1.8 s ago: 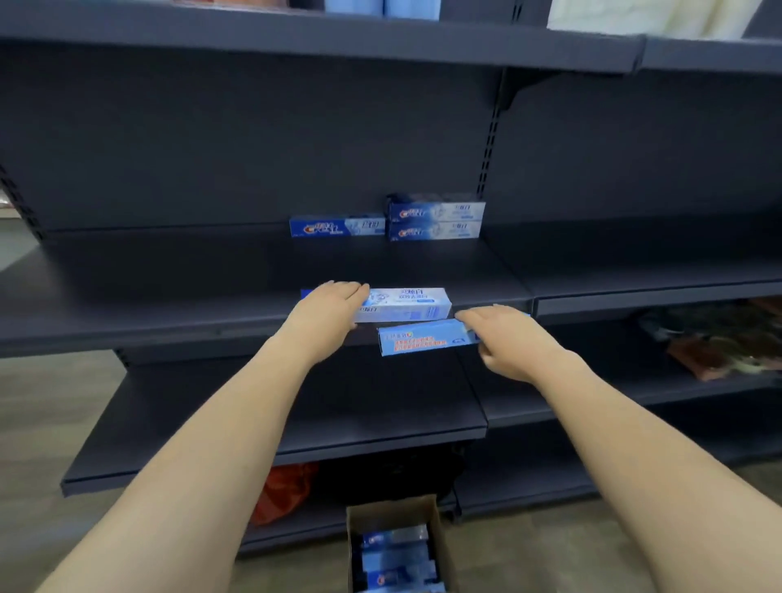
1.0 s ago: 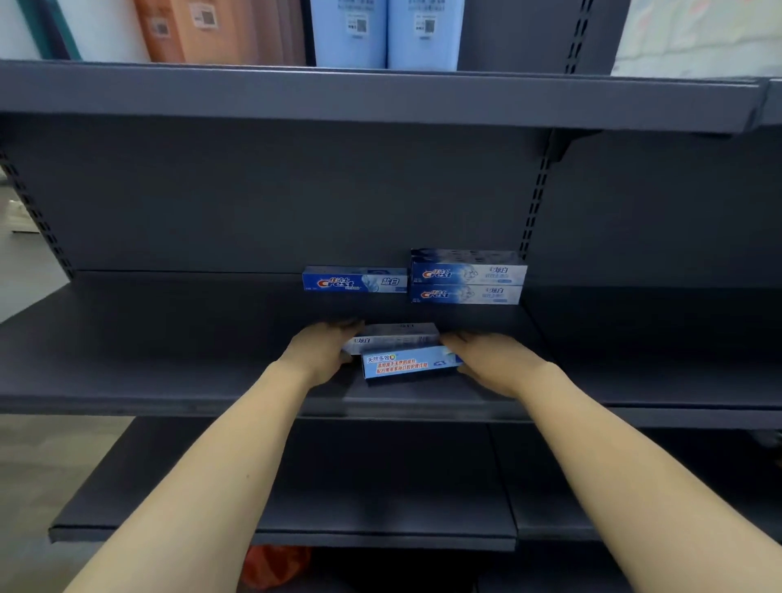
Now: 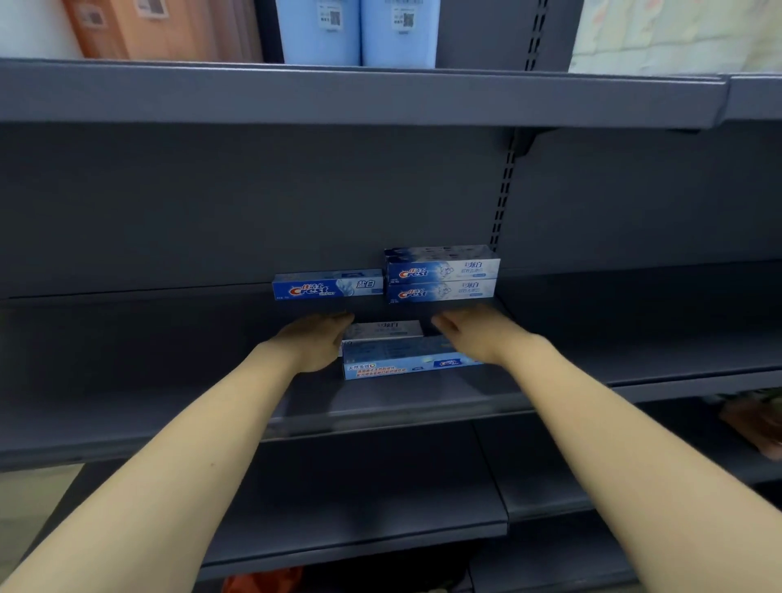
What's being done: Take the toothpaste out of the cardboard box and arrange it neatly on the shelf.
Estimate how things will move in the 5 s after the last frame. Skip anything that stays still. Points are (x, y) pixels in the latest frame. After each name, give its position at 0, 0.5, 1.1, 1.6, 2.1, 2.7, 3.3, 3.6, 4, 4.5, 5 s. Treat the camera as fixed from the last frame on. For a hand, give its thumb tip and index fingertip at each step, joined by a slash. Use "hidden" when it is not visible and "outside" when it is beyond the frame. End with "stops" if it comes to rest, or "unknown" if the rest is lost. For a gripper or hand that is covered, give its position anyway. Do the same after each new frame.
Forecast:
white and blue toothpaste box: (357, 334) (352, 338) (352, 338) (352, 338) (352, 338) (352, 338) (352, 338) (352, 338) (352, 338) (356, 342) (420, 332)
blue toothpaste box: (413, 356) (420, 352) (413, 352) (407, 349) (355, 289) (323, 269) (333, 270) (334, 268) (329, 265) stops
left hand: (343, 330)/(351, 305) (403, 362)/(403, 331) (396, 344)/(406, 325) (392, 350)/(398, 329) (327, 282)/(342, 255) (295, 260)/(306, 244) (306, 265)/(314, 251) (302, 261)/(311, 250) (336, 287)/(339, 271) (352, 342)/(336, 338) (397, 332)/(402, 311)
right hand: (435, 321)/(444, 341) (431, 362)/(427, 344) (433, 326)/(453, 344) (434, 351)/(426, 333) (378, 285)/(372, 264) (341, 264)/(340, 248) (351, 261)/(350, 250) (353, 258)/(355, 249) (354, 267)/(357, 254) (376, 339)/(392, 331) (441, 332)/(441, 311)

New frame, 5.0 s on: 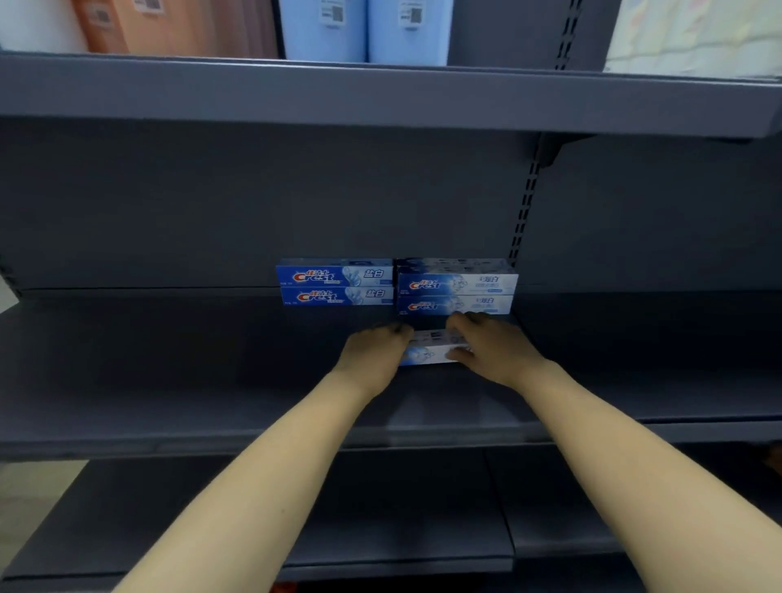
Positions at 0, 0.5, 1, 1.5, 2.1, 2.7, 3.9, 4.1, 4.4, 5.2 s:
white and blue toothpaste box: (425, 347) (462, 330) (457, 313) stops
left hand: (401, 346)/(407, 325) (449, 339)/(436, 305) (445, 320)/(431, 293) (443, 326)/(424, 293) (400, 421)/(393, 390) outside outside outside outside outside
right hand: (448, 349)/(449, 327) (488, 334)/(487, 315) (490, 312)/(485, 300) (476, 311)/(477, 286) (430, 417)/(446, 392) outside outside outside outside outside

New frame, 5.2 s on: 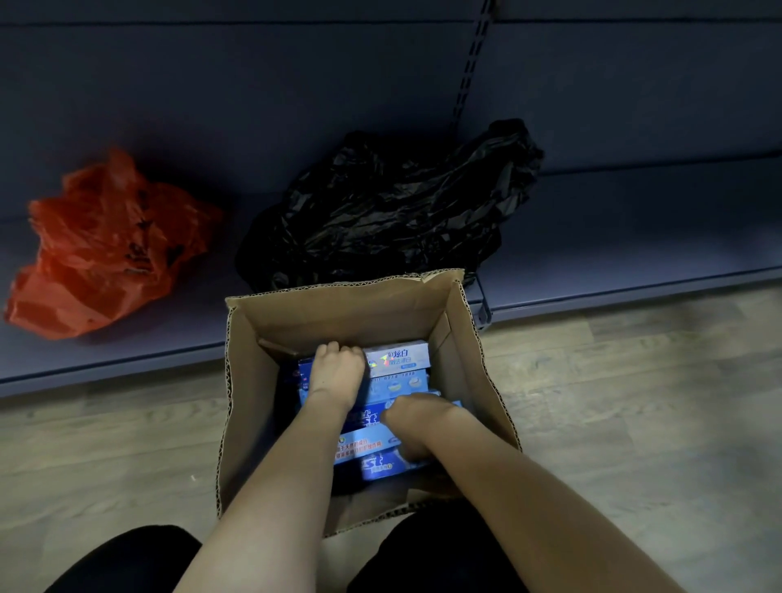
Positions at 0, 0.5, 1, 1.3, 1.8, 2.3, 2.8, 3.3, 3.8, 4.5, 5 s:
blue toothpaste box: (389, 435) (403, 410) hidden hidden hidden hidden hidden hidden hidden hidden hidden
left hand: (345, 365)/(349, 350) (329, 354)/(325, 294) unknown
right hand: (405, 437)/(395, 424) (416, 411)/(392, 374) unknown

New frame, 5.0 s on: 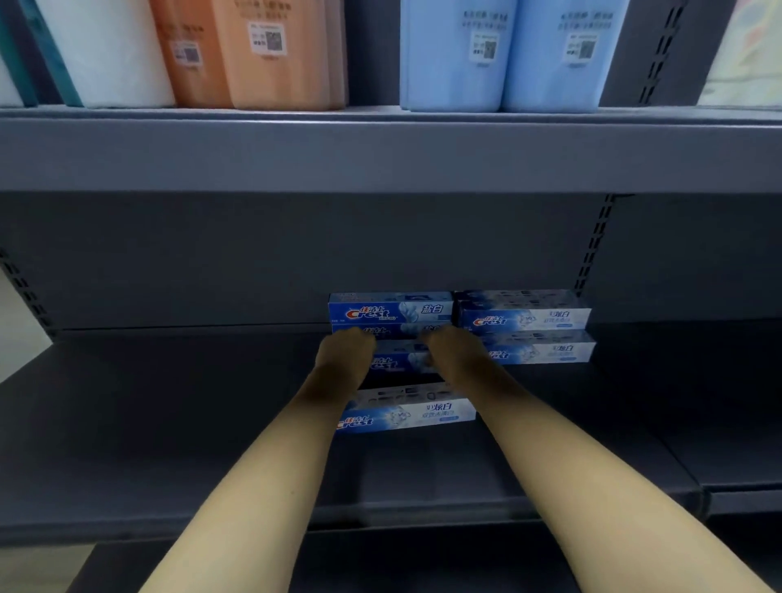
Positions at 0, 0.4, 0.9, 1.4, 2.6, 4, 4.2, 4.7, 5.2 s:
white and blue toothpaste box: (401, 410) (401, 410) (401, 410) (401, 410) (543, 333) (542, 331) (543, 332) (563, 345) (566, 377)
blue toothpaste box: (396, 358) (393, 345) stops
left hand: (362, 350)/(359, 342) (358, 336)/(358, 333) (373, 334)/(375, 327) (415, 390)/(364, 399) (529, 327)/(514, 311) (510, 330)/(505, 316) (509, 329)/(506, 311) (539, 385)/(512, 344) outside/(525, 586)
right hand: (424, 354)/(425, 337) (435, 339)/(430, 330) (418, 335)/(425, 316) (414, 367)/(436, 384) (570, 331)/(552, 304) (564, 323)/(544, 302) (564, 325)/(546, 301) (552, 371)/(556, 321) outside/(549, 548)

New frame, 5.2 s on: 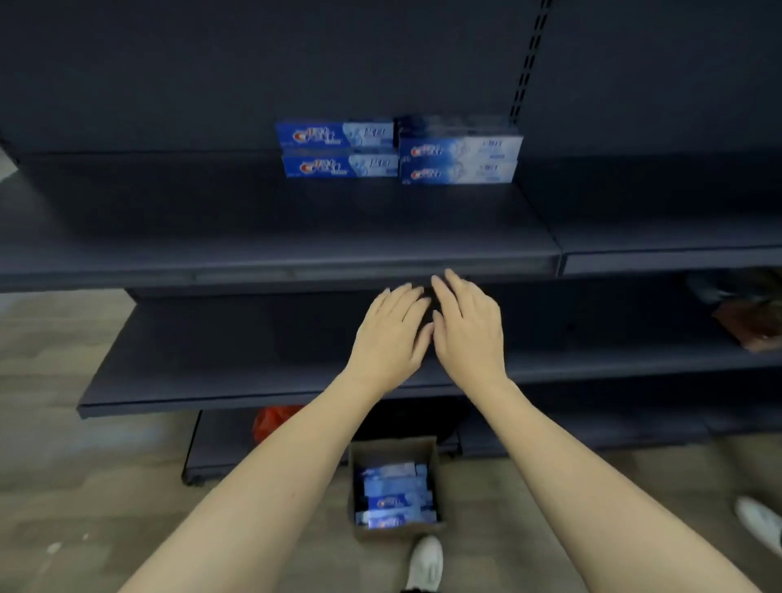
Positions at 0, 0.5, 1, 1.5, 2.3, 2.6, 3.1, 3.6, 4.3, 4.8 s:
blue toothpaste box: (395, 485) (395, 485) (395, 485) (395, 485) (394, 482) (393, 483) (393, 483) (392, 482) (383, 485) (345, 450)
blue toothpaste box: (400, 500) (400, 500) (400, 500) (400, 500) (401, 495) (401, 496) (401, 496) (400, 497) (404, 499) (386, 489)
left hand: (428, 325)/(421, 309) (384, 446)/(377, 422) (390, 478)/(380, 454) (390, 487)/(391, 457) (395, 486)/(390, 475) (396, 492)/(391, 472) (401, 494)/(391, 472) (398, 492)/(392, 469) (380, 496)/(386, 476) (340, 457)/(351, 431)
right hand: (439, 314)/(439, 283) (432, 461)/(426, 420) (416, 484)/(412, 457) (410, 516)/(399, 484) (416, 521)/(414, 505) (418, 521)/(415, 507) (419, 521)/(417, 508) (420, 522)/(417, 509) (418, 501)/(417, 493) (411, 484)/(408, 471)

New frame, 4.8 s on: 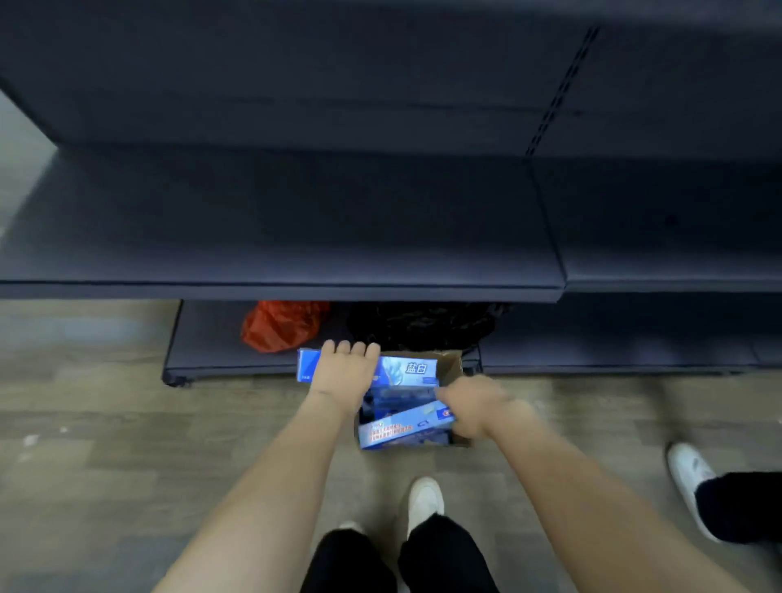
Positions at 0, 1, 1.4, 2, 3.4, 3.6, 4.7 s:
blue toothpaste box: (368, 369) hidden outside outside outside outside outside
blue toothpaste box: (420, 422) outside outside outside outside outside outside
left hand: (352, 374)/(367, 343) outside outside outside outside outside outside
right hand: (447, 414)/(442, 397) outside outside outside outside outside outside

